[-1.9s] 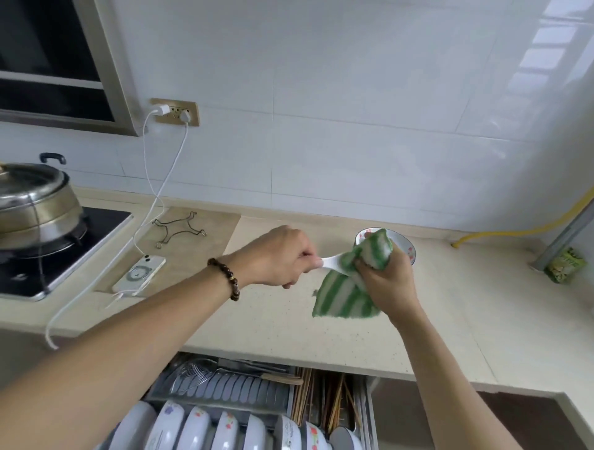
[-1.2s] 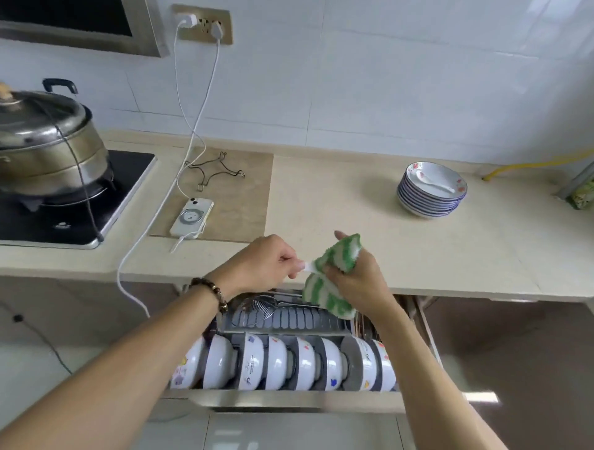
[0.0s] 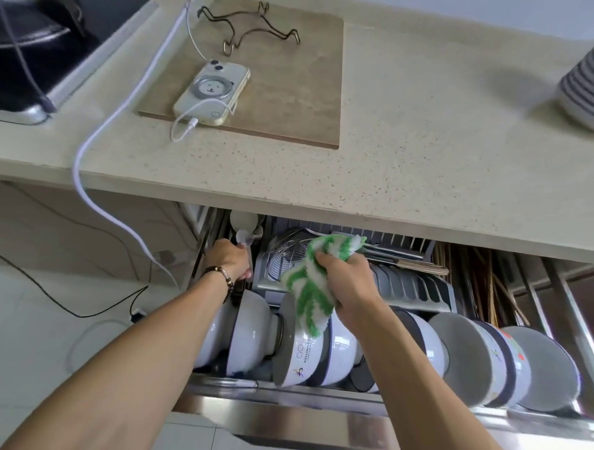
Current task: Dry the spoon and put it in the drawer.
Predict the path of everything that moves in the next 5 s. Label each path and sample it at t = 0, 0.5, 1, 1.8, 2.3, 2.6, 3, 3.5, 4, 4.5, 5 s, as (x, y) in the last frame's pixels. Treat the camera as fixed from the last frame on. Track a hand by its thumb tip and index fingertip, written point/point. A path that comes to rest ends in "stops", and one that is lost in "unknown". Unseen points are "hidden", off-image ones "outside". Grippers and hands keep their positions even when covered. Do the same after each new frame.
white ceramic spoon: (244, 243) (247, 234) (318, 214) hidden hidden hidden hidden hidden hidden hidden hidden
green and white striped cloth: (316, 280) (327, 274) (573, 187) outside outside outside outside outside outside outside outside
left hand: (238, 242)/(241, 260) (263, 253)/(257, 260) (521, 202)/(509, 206) outside outside outside outside outside outside outside outside
right hand: (316, 256)/(310, 261) (324, 248)/(316, 256) (580, 162)/(538, 188) outside outside outside outside outside outside outside outside

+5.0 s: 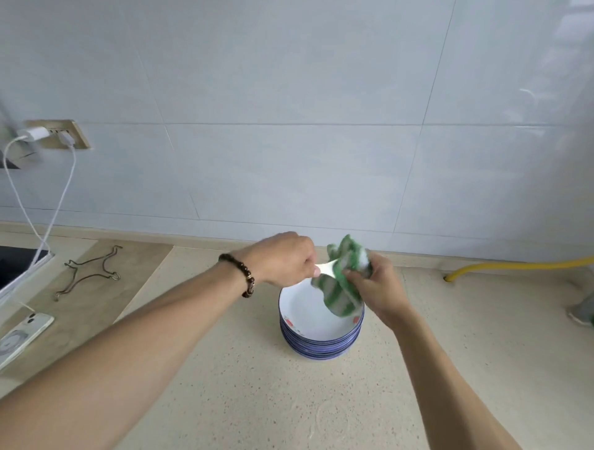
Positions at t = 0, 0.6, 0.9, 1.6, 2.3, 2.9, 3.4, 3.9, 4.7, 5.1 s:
white ceramic spoon with flower print: (326, 269) (322, 257) (343, 258) (339, 238) (305, 235) (311, 236) hidden hidden (214, 333) (231, 431)
green and white striped cloth: (343, 276) (344, 265) (363, 243) (360, 226) (323, 284) (327, 269) (305, 270) (316, 250) (234, 375) (279, 443)
left hand: (318, 267)/(296, 277) (316, 247)/(305, 266) (332, 259)/(332, 286) (329, 243)/(324, 270) (290, 202)/(284, 231) (296, 217)/(292, 240) (297, 218)/(286, 238) (288, 260)/(274, 282) (200, 326)/(190, 346) (200, 413)/outside
right hand: (343, 268)/(338, 259) (341, 260)/(339, 253) (357, 238)/(358, 239) (354, 223)/(349, 227) (324, 279)/(319, 278) (321, 254)/(322, 267) (307, 257)/(301, 251) (309, 251)/(328, 243) (259, 356)/(219, 356) (299, 396)/(289, 423)

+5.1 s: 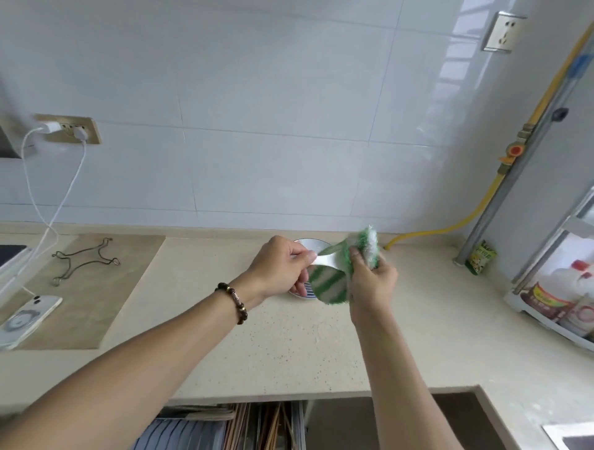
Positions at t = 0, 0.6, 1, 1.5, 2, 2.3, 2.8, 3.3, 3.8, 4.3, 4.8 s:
white ceramic spoon with flower print: (325, 261) (225, 341) (89, 402) outside outside (33, 427) (35, 427) (15, 437) (15, 437) hidden hidden
green and white striped cloth: (343, 268) (260, 348) (158, 373) (69, 448) outside outside outside outside outside outside outside
dish rack drawer with bowls and utensils: (223, 429) (223, 429) (223, 429) (223, 429) (223, 429) (223, 429) (223, 429) (223, 429) outside (173, 416) (173, 416)
left hand: (310, 253)/(306, 275) (216, 334)/(189, 356) (93, 396)/(79, 434) outside outside (37, 438)/(37, 448) outside outside outside outside (153, 445)/outside
right hand: (350, 247)/(350, 254) (267, 330)/(256, 324) (165, 361)/(156, 365) outside/(71, 436) outside outside outside outside outside outside (208, 444)/outside

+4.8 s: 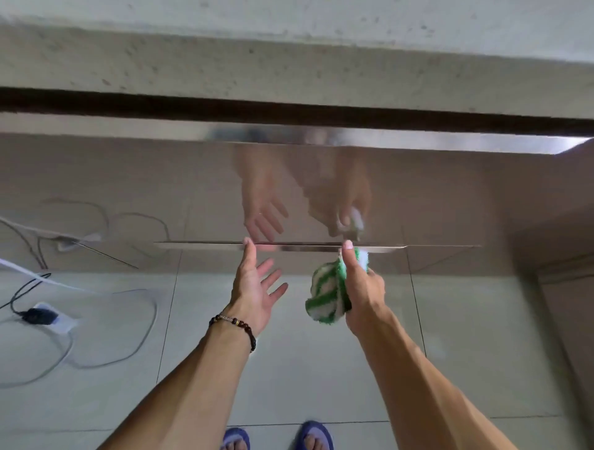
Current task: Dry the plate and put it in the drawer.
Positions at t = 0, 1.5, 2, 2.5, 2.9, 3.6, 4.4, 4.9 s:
green and white striped cloth: (332, 289) (329, 379) (509, 438) hidden hidden outside outside outside
drawer with tea set and metal bowls: (288, 255) (274, 325) (282, 346) (282, 346) (282, 346) (282, 346) (282, 346) hidden
left hand: (250, 236)/(264, 249) (263, 392)/(267, 374) (518, 415)/(490, 379) unknown
right hand: (341, 242)/(339, 268) (319, 391)/(324, 368) (496, 430)/(522, 333) unknown

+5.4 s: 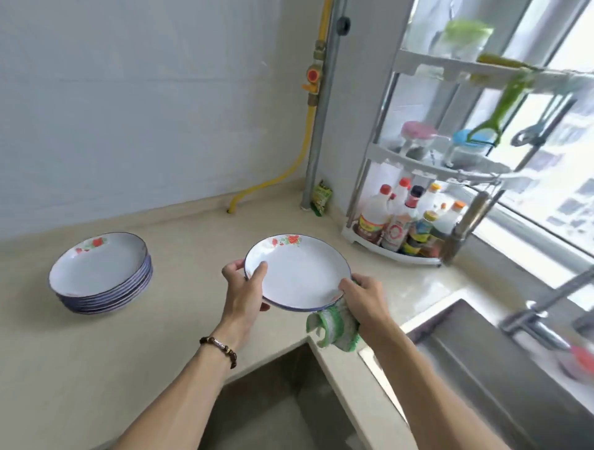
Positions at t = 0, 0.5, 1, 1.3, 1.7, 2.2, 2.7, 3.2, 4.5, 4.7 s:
green and white striped cloth: (335, 328) (493, 441) outside outside (502, 352) (508, 350) (507, 361) (553, 403) (505, 382) (504, 392)
blue-rimmed floral plate: (298, 272) (446, 352) (494, 380) (489, 372) (478, 394) (493, 395) (495, 393) (488, 355) (471, 353) (469, 364)
left hand: (262, 260)/(247, 261) (435, 309)/(417, 318) (521, 338)/(493, 331) (497, 331)/(478, 316) (494, 339)/(496, 330) (513, 340)/(509, 330) (516, 335)/(522, 332) (506, 319)/(489, 303) (479, 309)/(477, 312) (471, 318)/(484, 327)
right hand: (342, 288)/(335, 291) (499, 410)/(511, 415) outside (541, 439)/outside (504, 378)/(489, 355) (507, 376)/(506, 333) (517, 384)/(501, 338) outside/(506, 369) (521, 440)/(505, 370) (508, 438)/(502, 379)

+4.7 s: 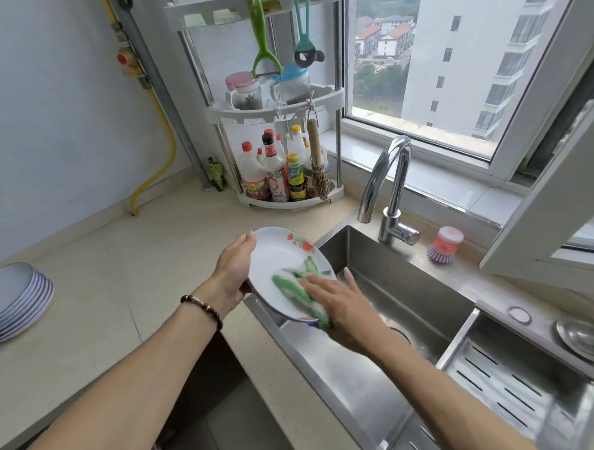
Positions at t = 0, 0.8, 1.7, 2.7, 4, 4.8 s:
green and white striped cloth: (299, 287) (293, 272) (300, 275) (298, 269) (282, 264) (285, 259)
blue-rimmed floral plate: (290, 275) (293, 250) (285, 259) (279, 252) (282, 244) (307, 277)
left hand: (254, 236)/(268, 239) (259, 222)/(268, 216) (256, 241)/(260, 244) (242, 226)/(255, 230) (239, 226)/(237, 209) (269, 238)/(285, 232)
right hand: (306, 321)/(295, 277) (280, 329)/(283, 268) (310, 301)/(301, 283) (290, 322)/(291, 263) (293, 290)/(279, 273) (281, 291)/(271, 267)

